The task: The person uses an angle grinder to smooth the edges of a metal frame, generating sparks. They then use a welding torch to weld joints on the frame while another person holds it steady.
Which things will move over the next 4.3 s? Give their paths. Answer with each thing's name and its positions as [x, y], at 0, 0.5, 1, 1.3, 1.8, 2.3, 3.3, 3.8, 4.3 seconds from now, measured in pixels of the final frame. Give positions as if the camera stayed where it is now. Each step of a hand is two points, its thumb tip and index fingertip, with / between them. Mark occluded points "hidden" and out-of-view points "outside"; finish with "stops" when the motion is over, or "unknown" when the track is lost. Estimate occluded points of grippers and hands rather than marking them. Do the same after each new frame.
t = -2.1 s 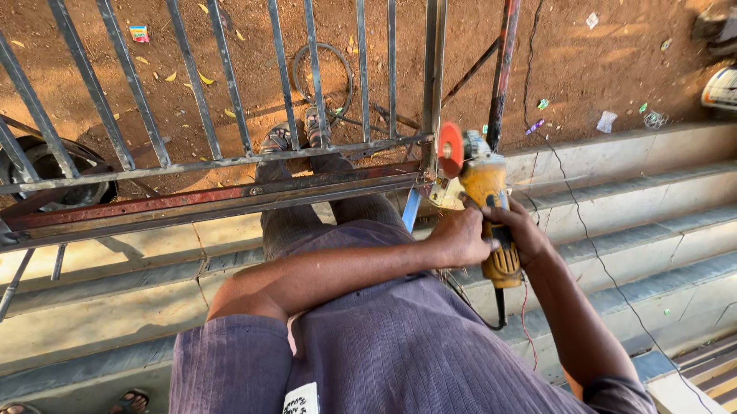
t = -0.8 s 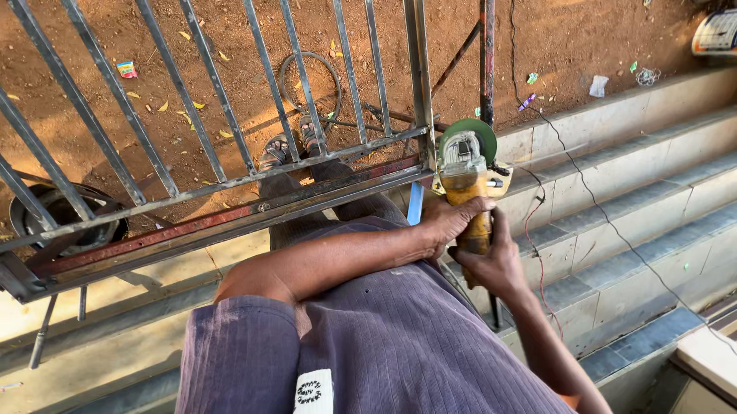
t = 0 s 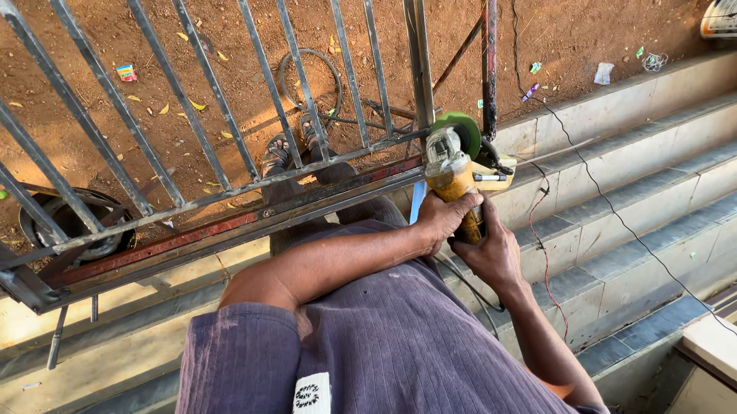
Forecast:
yellow angle grinder: [455, 181] [454, 196] [451, 158] [438, 108] [419, 12] [411, 3] [445, 49] [445, 49] [452, 39]
left hand: [478, 197]/[468, 189] [476, 213]/[469, 209] [476, 189]/[464, 180] [469, 138]/[459, 130] [438, 52]/[431, 48] [432, 33]/[427, 35] [479, 66]/[447, 60] [487, 61]/[454, 57] [493, 45]/[453, 44]
right hand: [454, 241]/[483, 193] [452, 257]/[484, 206] [437, 227]/[479, 184] [440, 186]/[478, 130] [424, 107]/[464, 30] [413, 96]/[455, 18] [440, 124]/[452, 84] [443, 110]/[454, 87] [451, 90]/[464, 70]

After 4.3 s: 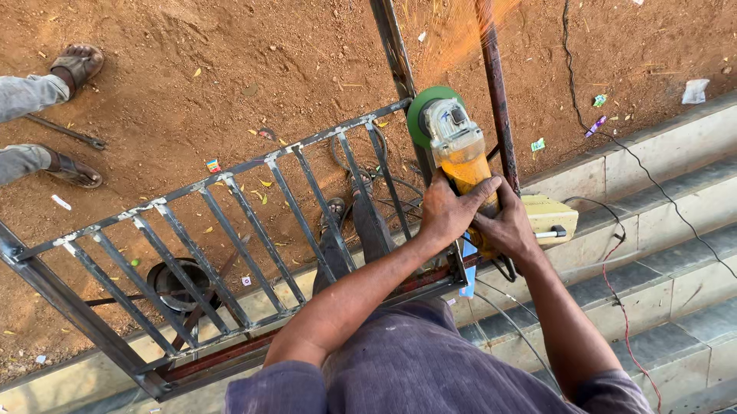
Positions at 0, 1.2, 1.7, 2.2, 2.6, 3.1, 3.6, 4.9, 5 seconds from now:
yellow angle grinder: [463, 164] [462, 157] [466, 165] [468, 166] [475, 215] [434, 262] [423, 332] outside outside
left hand: [496, 185]/[465, 167] [494, 176]/[464, 165] [500, 188]/[458, 181] [499, 188]/[463, 177] [503, 231]/[476, 224] [447, 249]/[443, 237] [440, 318]/[437, 295] [389, 278]/[378, 260] [389, 280]/[378, 263]
right hand: [467, 207]/[480, 183] [465, 200]/[476, 177] [473, 204]/[472, 190] [479, 189]/[461, 194] [467, 255]/[477, 227] [427, 331]/[454, 264] [409, 385]/[444, 320] [491, 396]/[480, 396] [498, 398]/[487, 398]

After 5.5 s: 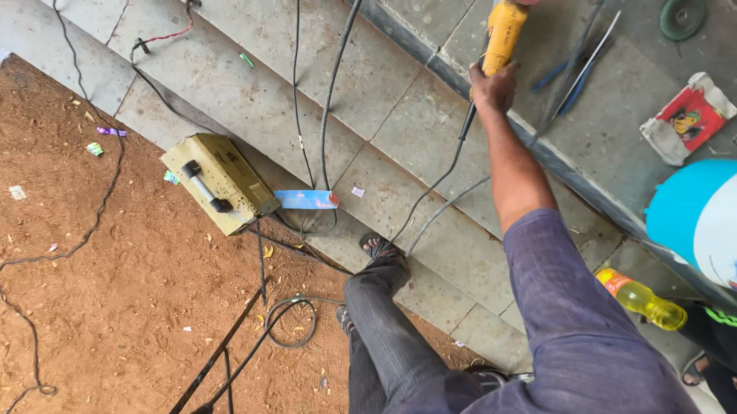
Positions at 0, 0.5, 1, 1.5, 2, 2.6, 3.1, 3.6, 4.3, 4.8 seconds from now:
yellow angle grinder: [503, 34] [499, 41] [484, 85] hidden hidden hidden hidden hidden hidden hidden
right hand: [469, 55]/[509, 55] [454, 87]/[512, 66] [414, 297]/[411, 280] [369, 186]/[377, 161] outside outside outside outside outside outside

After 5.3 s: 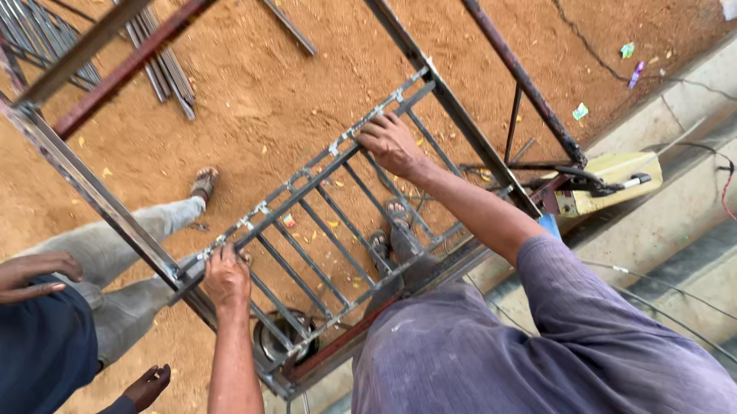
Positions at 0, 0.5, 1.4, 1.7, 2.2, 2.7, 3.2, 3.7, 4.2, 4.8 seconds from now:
thin gray metal bar: [304, 190] [271, 181] stops
thin gray metal bar: [304, 190] [377, 269] [386, 268] [386, 268] [392, 265] [391, 270] stops
left hand: [238, 255]/[229, 241] [300, 326]/[294, 319] [322, 323]/[316, 316] [320, 321]/[315, 313] [323, 323]/[318, 314] [297, 348]/[289, 339] [291, 347]/[288, 340] [287, 360]/[284, 345] [285, 351]/[285, 339] [288, 353]/[283, 341]
right hand: [364, 142]/[359, 138] [436, 238]/[427, 229] [452, 227]/[442, 222] [449, 228]/[440, 223] [451, 229]/[442, 224] [499, 190]/[488, 187] [497, 182]/[486, 179] [496, 191]/[482, 185] [498, 186]/[488, 180] [500, 188]/[487, 180]

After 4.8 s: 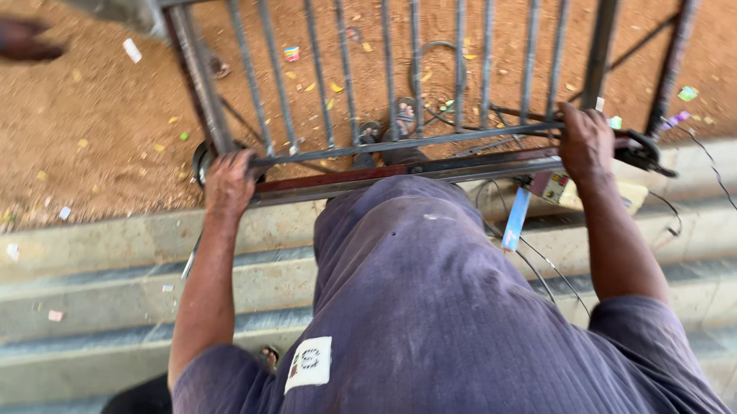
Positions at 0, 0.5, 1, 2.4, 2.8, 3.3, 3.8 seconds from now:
thin gray metal bar: [405, 144] [401, 142] [415, 135] [405, 138] [405, 138] [410, 136] [621, 152]
black welding electrode holder: [640, 155] [640, 155] [640, 155] [625, 154] outside [683, 227] [615, 248]
left hand: [251, 169]/[253, 153] [243, 168]/[249, 153] [280, 163]/[264, 136] [440, 138]/[445, 124] [458, 138]/[455, 124] [463, 137]/[459, 122] [675, 208]/[705, 160]
right hand: [564, 124]/[561, 107] [560, 113]/[556, 103] [563, 161]/[579, 137] [602, 151]/[608, 149] outside [654, 221]/[662, 213] [560, 237]/[615, 235]

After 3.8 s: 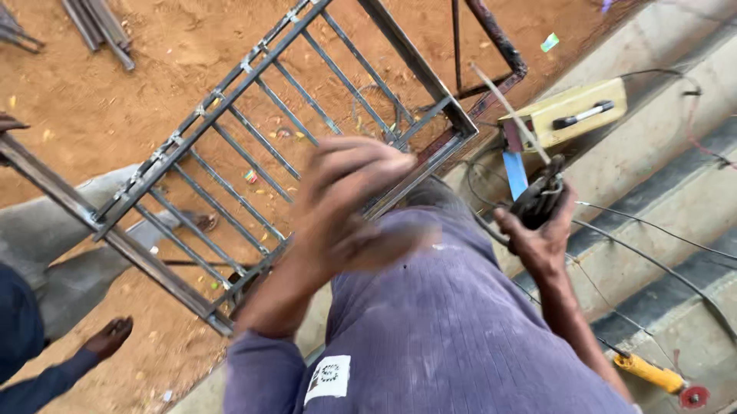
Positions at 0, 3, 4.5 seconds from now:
black welding electrode holder: [539, 198] hidden [558, 173]

